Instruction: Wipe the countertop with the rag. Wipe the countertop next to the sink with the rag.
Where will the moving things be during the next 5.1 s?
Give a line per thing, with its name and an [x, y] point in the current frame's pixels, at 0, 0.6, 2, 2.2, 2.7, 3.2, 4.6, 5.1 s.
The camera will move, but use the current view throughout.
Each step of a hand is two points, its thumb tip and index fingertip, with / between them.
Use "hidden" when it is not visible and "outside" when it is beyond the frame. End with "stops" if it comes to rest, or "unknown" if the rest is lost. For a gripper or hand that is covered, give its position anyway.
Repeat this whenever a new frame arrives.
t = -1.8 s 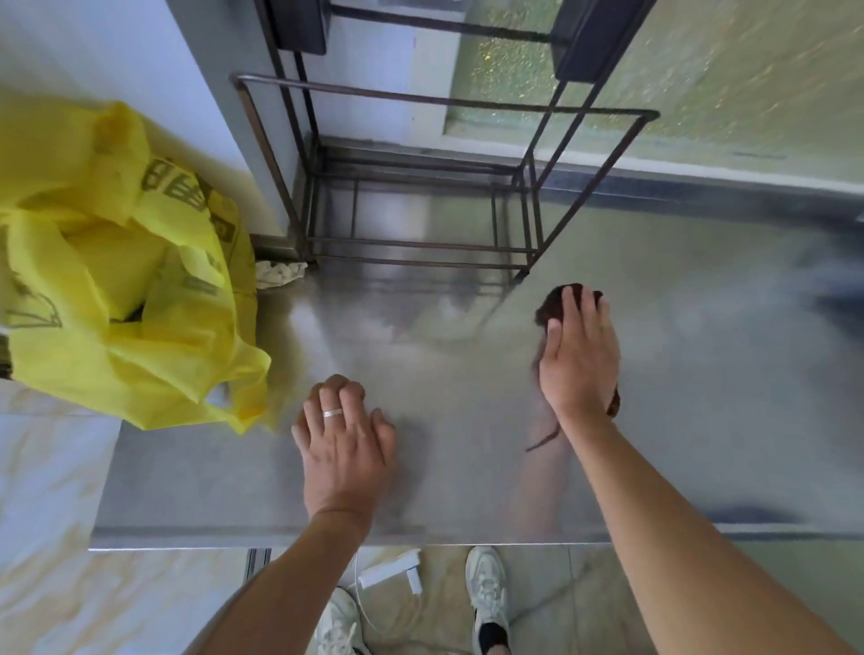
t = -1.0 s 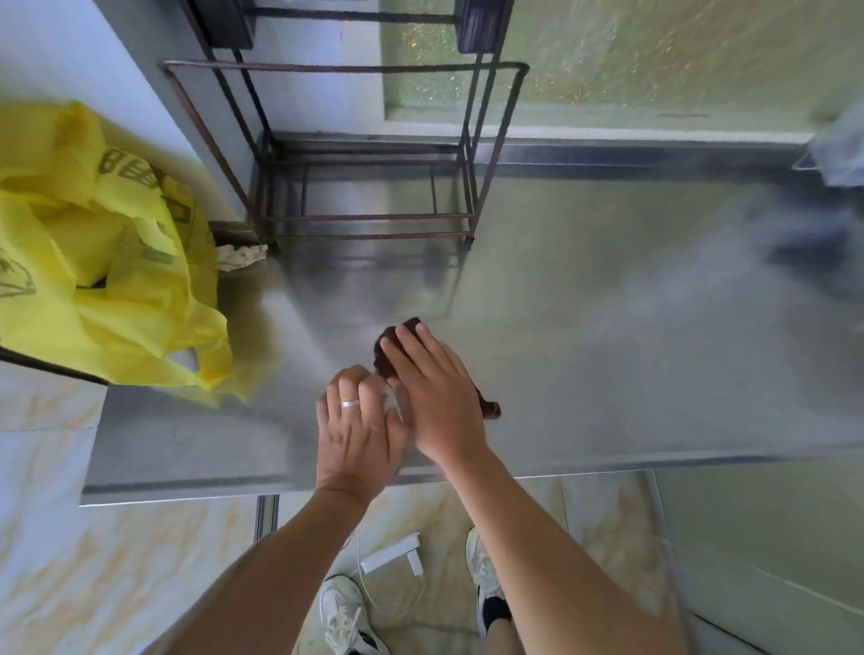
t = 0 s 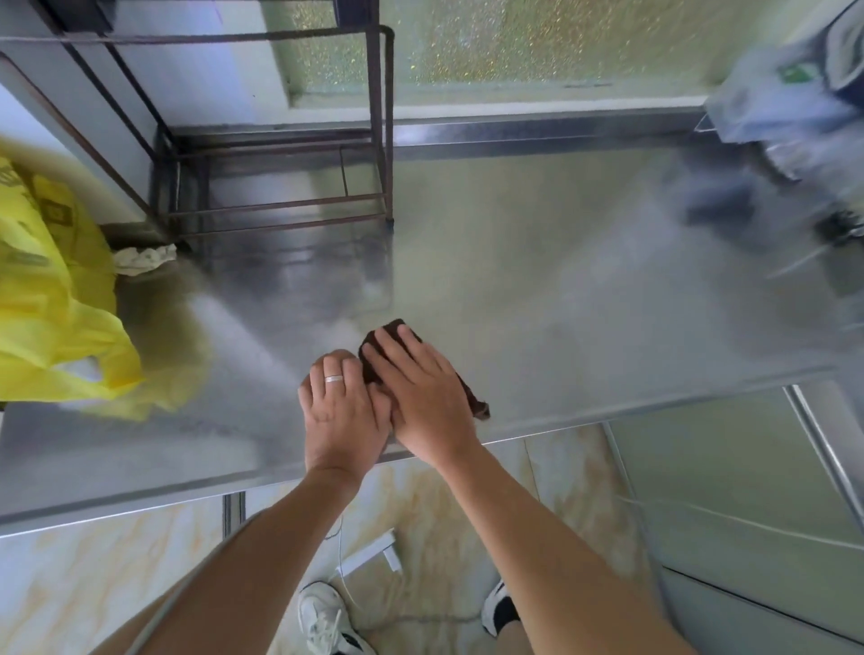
dark brown rag: [402, 354] [573, 281] outside outside outside outside hidden hidden
left hand: [366, 387]/[352, 373] [529, 359]/[522, 347] outside outside outside outside outside outside
right hand: [381, 380]/[374, 349] [566, 294]/[555, 268] outside outside outside outside unknown

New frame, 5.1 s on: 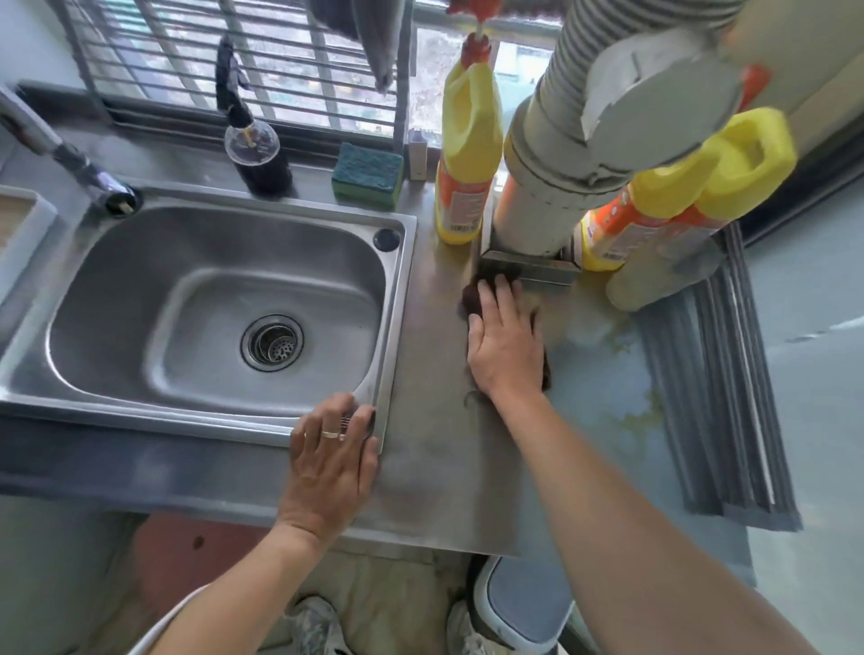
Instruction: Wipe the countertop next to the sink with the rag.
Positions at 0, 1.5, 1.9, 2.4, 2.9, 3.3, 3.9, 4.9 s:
dark brown rag: [494, 311] [495, 406] [462, 437] [658, 459] [424, 434] [429, 323] [416, 436] [614, 375]
left hand: [367, 436]/[362, 413] [382, 443]/[366, 413] [400, 456]/[387, 416] [446, 470]/[424, 428] [362, 455]/[361, 431] [347, 453]/[340, 428] [364, 468]/[362, 436] [377, 442]/[367, 436]
right hand: [478, 315]/[487, 285] [469, 415]/[492, 375] [449, 463]/[448, 411] [642, 465]/[657, 430] [397, 452]/[421, 404] [380, 326]/[421, 292] [388, 460]/[402, 406] [604, 381]/[617, 351]

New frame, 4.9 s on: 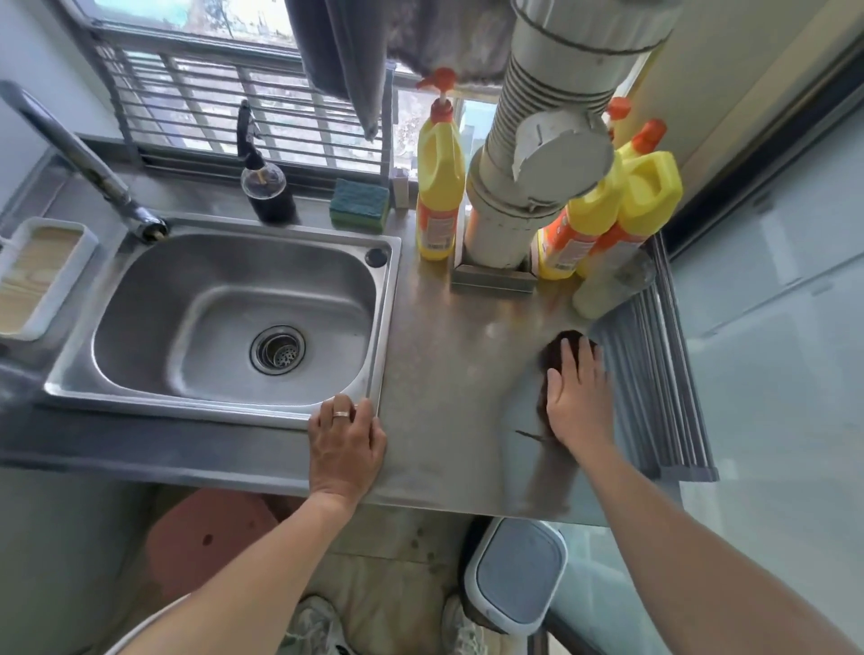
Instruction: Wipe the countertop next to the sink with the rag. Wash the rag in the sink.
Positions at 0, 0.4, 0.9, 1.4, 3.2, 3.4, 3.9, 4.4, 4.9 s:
dark brown rag: [567, 365] [439, 363] [543, 411] [470, 432] [242, 296] [240, 301] [231, 299] [222, 301] [226, 293]
small metal faucet knob: [155, 231] [155, 231] [155, 231] [155, 231] hidden [134, 215] [159, 234] stops
left hand: [370, 423]/[361, 420] [366, 425]/[362, 420] [368, 434]/[362, 426] [353, 445]/[359, 414] unknown
right hand: [557, 370]/[570, 346] [414, 375]/[430, 340] [530, 430]/[536, 394] [444, 446]/[467, 410] [238, 272]/[241, 281] [239, 281]/[237, 286] [231, 280]/[228, 283] [226, 272]/[212, 276] [225, 279]/[207, 285]

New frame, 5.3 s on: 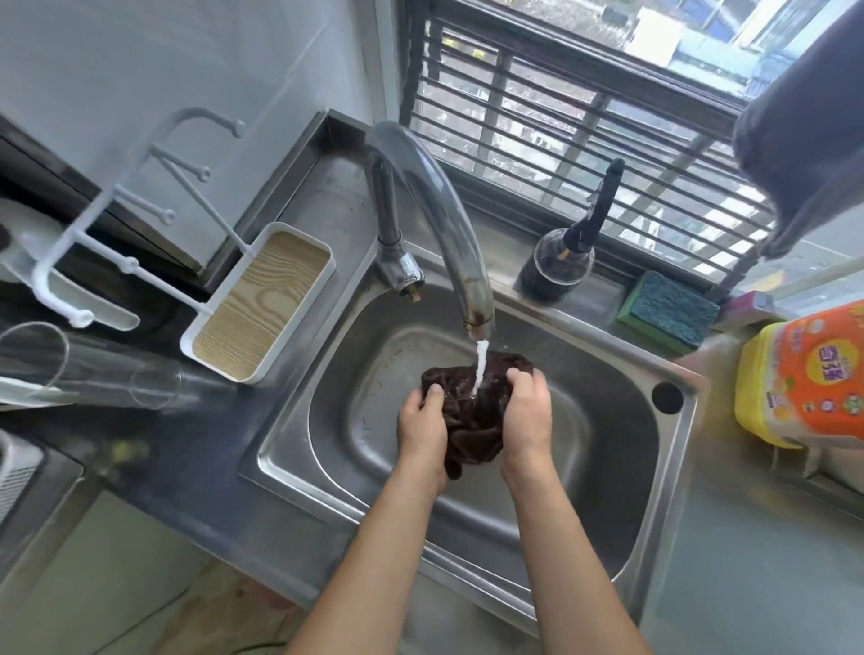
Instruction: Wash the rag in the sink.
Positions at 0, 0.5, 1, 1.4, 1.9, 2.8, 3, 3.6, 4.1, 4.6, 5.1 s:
dark brown rag: [474, 405] [469, 403] [469, 408] [467, 391] [461, 396] [456, 413] [464, 413] [460, 396] [460, 418] [461, 444] [463, 393]
left hand: [436, 388]/[448, 381] [470, 394]/[464, 374] [478, 422]/[474, 360] [450, 410]/[450, 370] [461, 392]/[461, 382] [439, 396]/[435, 382] [438, 382]/[450, 384] [434, 404]/[456, 393] [442, 354]/[476, 377] [446, 346]/[477, 383] [463, 394]/[463, 389]
right hand: [507, 371]/[491, 368] [479, 374]/[469, 388] [480, 419]/[466, 376] [484, 399]/[467, 369] [455, 363]/[455, 379] [465, 396]/[455, 381] [459, 382]/[449, 397] [471, 382]/[470, 376] [458, 361]/[451, 391] [460, 358]/[457, 397] [463, 395]/[468, 379]

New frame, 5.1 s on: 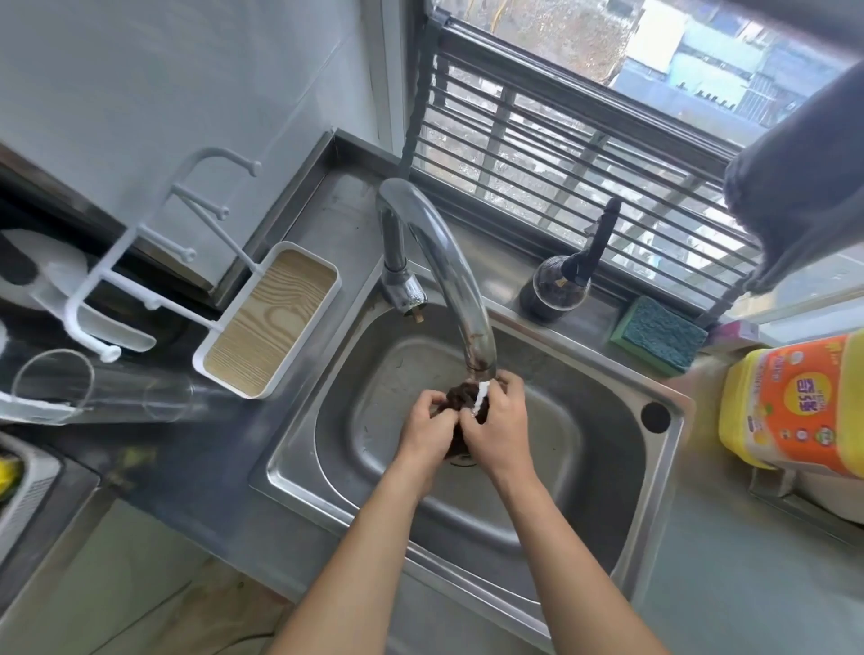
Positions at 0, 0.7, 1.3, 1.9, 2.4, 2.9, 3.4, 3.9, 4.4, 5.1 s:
dark brown rag: [462, 409] [457, 406] [463, 431] [458, 422] [451, 421] [465, 439] [463, 423] [450, 436] [457, 433] [456, 412]
left hand: [462, 411]/[462, 406] [437, 395]/[441, 381] [464, 412]/[445, 366] [435, 396]/[442, 398] [440, 397]/[451, 404] [449, 403]/[456, 411] [449, 410]/[448, 395] [427, 398]/[431, 411] [445, 446]/[444, 427] [441, 408]/[443, 413]
right hand: [462, 411]/[467, 394] [473, 390]/[475, 379] [456, 380]/[467, 407] [483, 383]/[481, 397] [456, 396]/[461, 397] [471, 409]/[464, 417] [490, 386]/[481, 397] [473, 392]/[457, 411] [477, 416]/[465, 404] [448, 411]/[444, 403]

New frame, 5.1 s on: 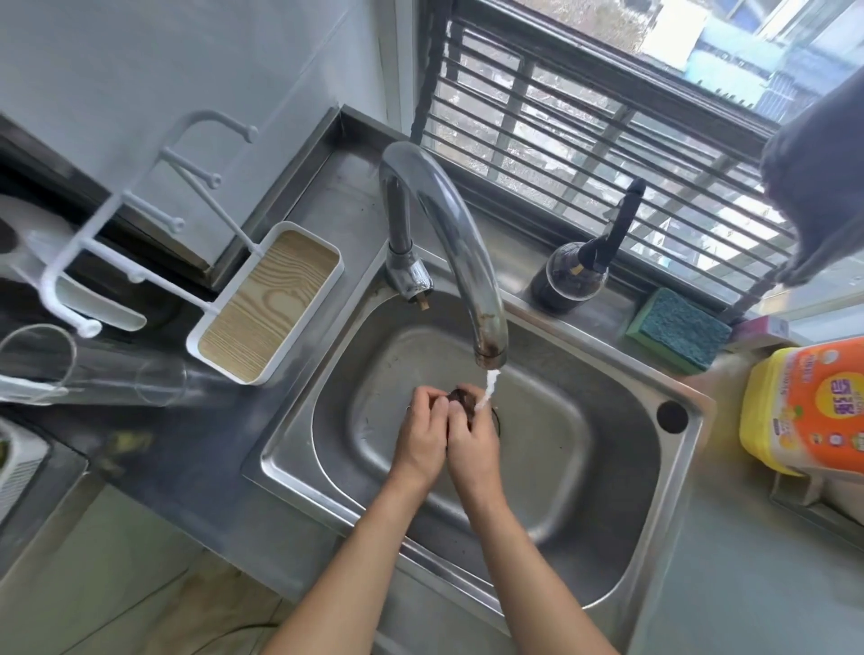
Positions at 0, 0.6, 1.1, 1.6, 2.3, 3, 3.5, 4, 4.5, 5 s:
dark brown rag: [460, 405] [463, 404] [459, 419] [463, 429] [456, 420] [477, 428] [454, 425] [434, 460] [454, 414] [467, 415]
left hand: [445, 400]/[447, 406] [424, 386]/[469, 404] [429, 394]/[436, 397] [454, 394]/[460, 410] [434, 378]/[429, 389] [468, 406]/[466, 422] [403, 383]/[413, 388] [438, 358]/[442, 387] [434, 362]/[446, 376] [455, 375]/[458, 390]
right hand: [452, 404]/[448, 396] [444, 392]/[449, 394] [475, 389]/[480, 397] [485, 377]/[488, 400] [476, 384]/[474, 410] [498, 362]/[492, 390] [485, 425]/[480, 417] [453, 415]/[451, 434] [456, 419]/[460, 412] [481, 387]/[475, 417]

